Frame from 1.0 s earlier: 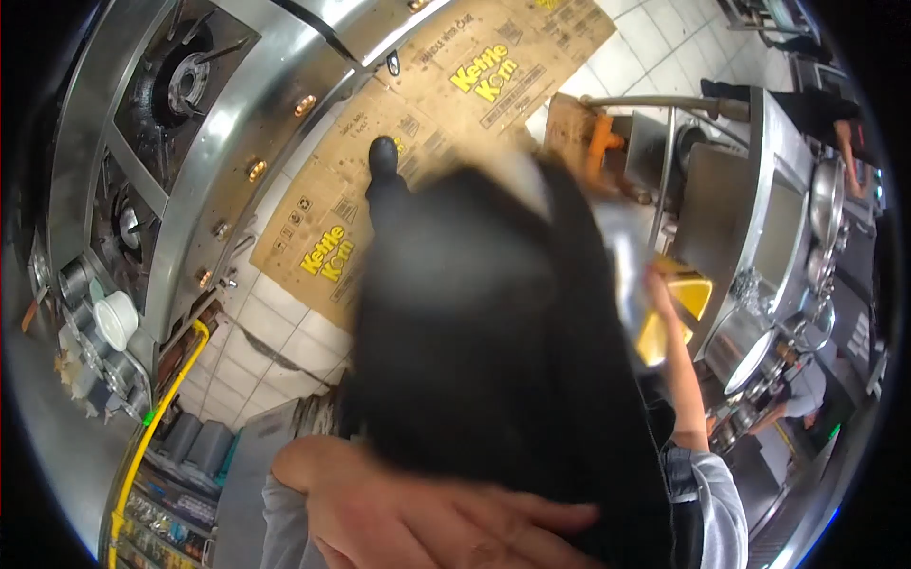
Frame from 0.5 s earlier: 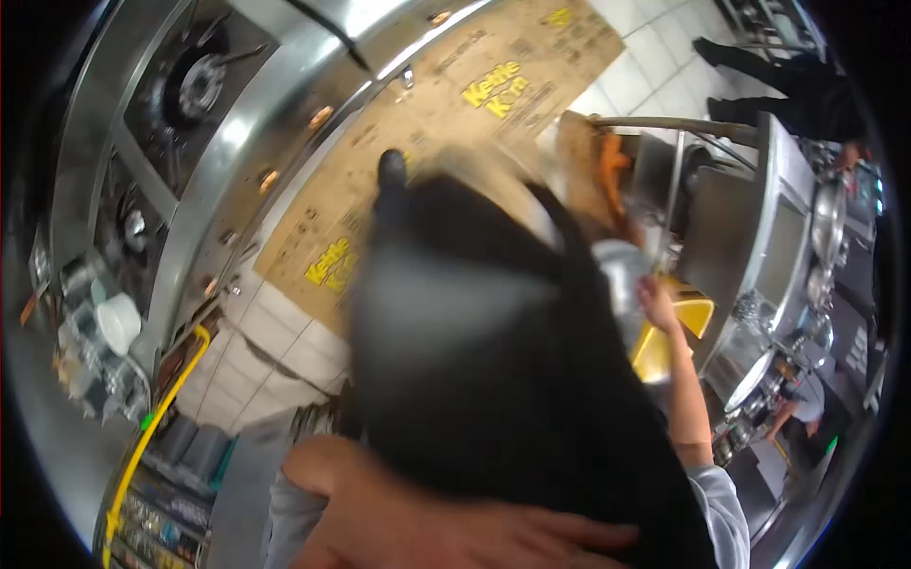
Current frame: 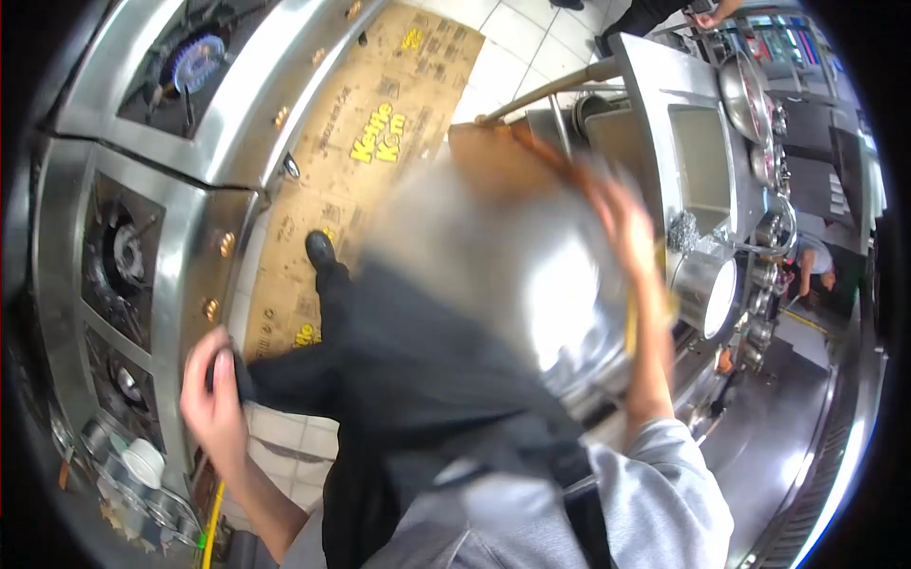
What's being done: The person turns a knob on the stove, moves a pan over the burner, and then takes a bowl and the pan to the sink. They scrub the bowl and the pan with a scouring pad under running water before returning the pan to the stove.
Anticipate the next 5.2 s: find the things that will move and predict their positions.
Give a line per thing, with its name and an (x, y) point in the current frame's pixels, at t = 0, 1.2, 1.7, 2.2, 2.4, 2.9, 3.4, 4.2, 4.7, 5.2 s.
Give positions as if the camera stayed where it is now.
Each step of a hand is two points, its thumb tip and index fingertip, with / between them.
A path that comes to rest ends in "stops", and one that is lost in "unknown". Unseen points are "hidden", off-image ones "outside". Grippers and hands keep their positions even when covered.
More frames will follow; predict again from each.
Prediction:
orange frying pan with black handle: hidden hidden hidden (308, 108) (355, 101) (422, 118) outside (162, 46) (179, 27) (179, 27)
left hand: (230, 397)/(219, 378) (298, 176)/(295, 186) (280, 154)/(278, 164) (313, 157)/(311, 163) (352, 170)/(351, 174) (366, 234)/(358, 234) (312, 138)/(306, 142) (147, 153)/(134, 160) (269, 70)/(258, 66) (292, 100)/(281, 118)
right hand: (576, 227)/(581, 212) (645, 140)/(665, 121) (640, 138)/(671, 118) (629, 137)/(659, 113) (640, 132)/(658, 111) (642, 131)/(665, 112) (640, 128)/(665, 106) (641, 127)/(666, 107) (655, 119)/(683, 109) (640, 124)/(668, 114)

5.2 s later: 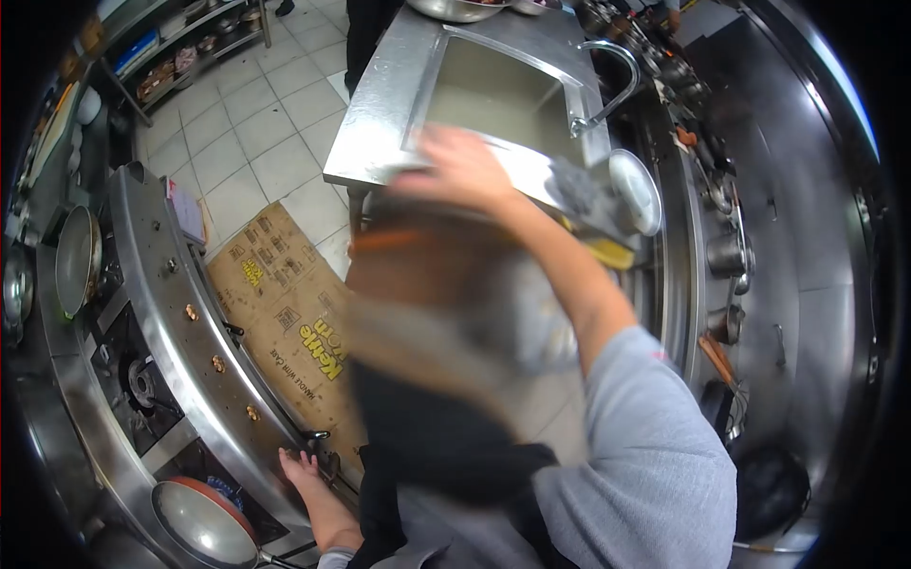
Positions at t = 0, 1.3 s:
left hand: (277, 441)/(284, 446) (319, 413)/(316, 419)
right hand: (427, 197)/(430, 152) (473, 200)/(472, 201)

